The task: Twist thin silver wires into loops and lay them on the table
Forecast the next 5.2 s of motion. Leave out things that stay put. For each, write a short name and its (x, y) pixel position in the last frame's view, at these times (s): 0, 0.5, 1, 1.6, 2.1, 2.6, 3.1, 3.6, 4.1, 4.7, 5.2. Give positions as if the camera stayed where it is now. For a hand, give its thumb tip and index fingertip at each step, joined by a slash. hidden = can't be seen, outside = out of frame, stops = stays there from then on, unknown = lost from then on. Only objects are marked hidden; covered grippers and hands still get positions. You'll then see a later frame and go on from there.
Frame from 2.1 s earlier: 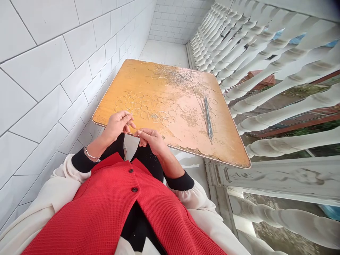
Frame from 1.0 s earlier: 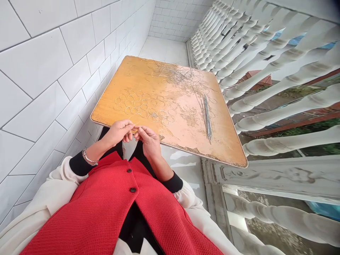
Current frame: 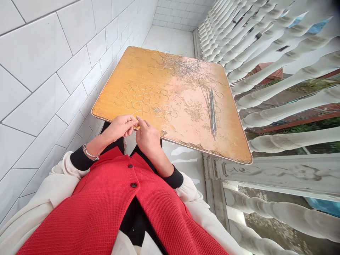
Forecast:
thin silver wire: (137, 125) (139, 127) (139, 126) (138, 126) (138, 126) (138, 128) (137, 130) (139, 130) stops
left hand: (136, 122)/(134, 128) (138, 123)/(137, 124) (139, 124)/(137, 126) (139, 123)/(136, 125) (138, 124)/(136, 127) (138, 126)/(137, 128) (138, 123)/(136, 124) (142, 120)/(138, 121) (139, 125)/(137, 126) (141, 123)/(139, 125) (140, 122)/(139, 123)
right hand: (139, 128)/(135, 116) (143, 122)/(140, 118) (143, 126)/(136, 121) (142, 124)/(138, 124) (143, 127)/(137, 124) (141, 127)/(138, 125) (140, 128)/(141, 133) (141, 128)/(141, 132) (144, 125)/(141, 121) (146, 123)/(144, 123) (145, 123)/(144, 122)

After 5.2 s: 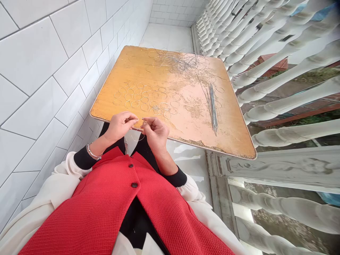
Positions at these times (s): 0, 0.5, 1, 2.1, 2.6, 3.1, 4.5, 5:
left hand: (138, 122)/(137, 123) (137, 120)/(136, 121) (137, 122)/(135, 124) (136, 130)/(137, 130) (136, 129)/(135, 131) (137, 128)/(134, 131) (135, 118)/(134, 129) (130, 113)/(134, 131)
right hand: (144, 122)/(143, 121) (141, 123)/(139, 120) (143, 121)/(137, 121) (147, 119)/(142, 119) (143, 118)/(140, 116) (144, 115)/(142, 118) (138, 127)/(139, 132) (138, 130)/(136, 128)

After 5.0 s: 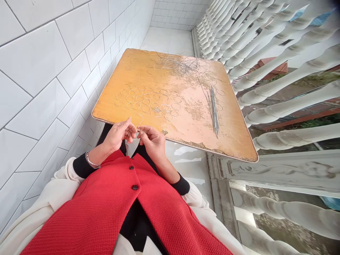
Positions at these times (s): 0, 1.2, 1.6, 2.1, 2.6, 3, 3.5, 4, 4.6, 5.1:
thin silver wire: (137, 132) (141, 132) (142, 135) (141, 134) (141, 134) (137, 126) (139, 132) (143, 136) (139, 127) (141, 125)
left hand: (132, 114)/(135, 133) (139, 127)/(137, 132) (141, 133)/(139, 137) (140, 131)/(140, 136) (140, 133)/(139, 137) (139, 125)/(137, 130) (140, 128)/(139, 132) (142, 135)/(141, 138) (140, 123)/(136, 126) (141, 119)/(138, 124)
right hand: (140, 131)/(138, 130) (151, 121)/(147, 119) (152, 122)/(144, 119) (149, 121)/(144, 117) (151, 124)/(141, 119) (152, 120)/(149, 112) (143, 129)/(141, 132) (141, 128)/(140, 128) (144, 127)/(140, 126) (146, 122)/(145, 123)

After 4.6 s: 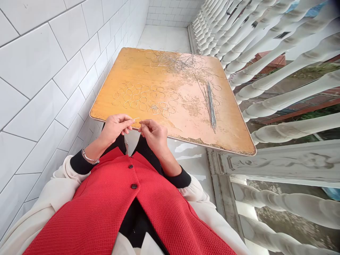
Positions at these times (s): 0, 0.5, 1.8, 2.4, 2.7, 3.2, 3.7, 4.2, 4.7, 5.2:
right hand: (141, 125)/(138, 125) (143, 120)/(143, 121) (140, 121)/(142, 121) (145, 121)/(142, 119) (144, 118)/(140, 118) (147, 118)/(140, 117) (146, 118)/(141, 116) (146, 118)/(140, 116) (143, 123)/(140, 122) (138, 125)/(137, 128)

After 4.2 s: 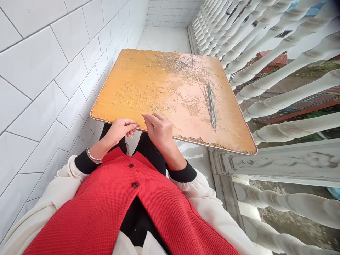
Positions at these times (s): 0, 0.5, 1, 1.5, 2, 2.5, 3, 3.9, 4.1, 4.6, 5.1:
left hand: (139, 125)/(138, 129) (135, 116)/(134, 119) (135, 120)/(134, 124) (135, 121)/(134, 127) (133, 119)/(133, 123) (133, 123)/(134, 124) (135, 125)/(134, 129) (133, 123)/(132, 128) (132, 125)/(132, 131) (132, 125)/(132, 129) (133, 127)/(134, 131)
right hand: (147, 118)/(140, 116) (143, 123)/(140, 122) (139, 125)/(137, 128) (141, 126)/(134, 122) (136, 125)/(133, 122) (139, 124)/(138, 122) (140, 125)/(135, 126) (140, 126)/(135, 123) (140, 126)/(134, 124) (141, 122)/(138, 121) (139, 121)/(138, 122)

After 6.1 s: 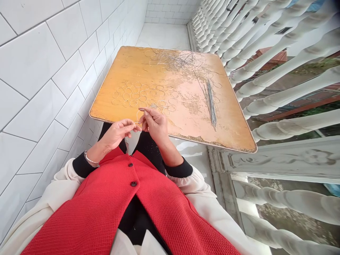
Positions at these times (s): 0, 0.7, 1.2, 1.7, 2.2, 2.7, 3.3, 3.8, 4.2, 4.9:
thin silver wire: (139, 125) (140, 121) (136, 132) (138, 133) (137, 135) (136, 132) (135, 131) (134, 126) (131, 127) (131, 126)
left hand: (136, 126)/(135, 129) (134, 128)/(132, 132) (138, 122)/(135, 126) (136, 120)/(134, 122) (134, 119)/(131, 123) (136, 122)/(134, 126) (134, 123)/(133, 127) (132, 117)/(132, 120) (130, 118)/(129, 120) (129, 121)/(127, 125)
right hand: (144, 109)/(137, 110) (142, 112)/(136, 113) (138, 117)/(131, 117) (138, 119)/(135, 122) (137, 122)/(131, 119) (136, 120)/(130, 118) (135, 120)/(130, 118) (138, 123)/(137, 119) (137, 127)/(136, 130) (135, 125)/(130, 126)

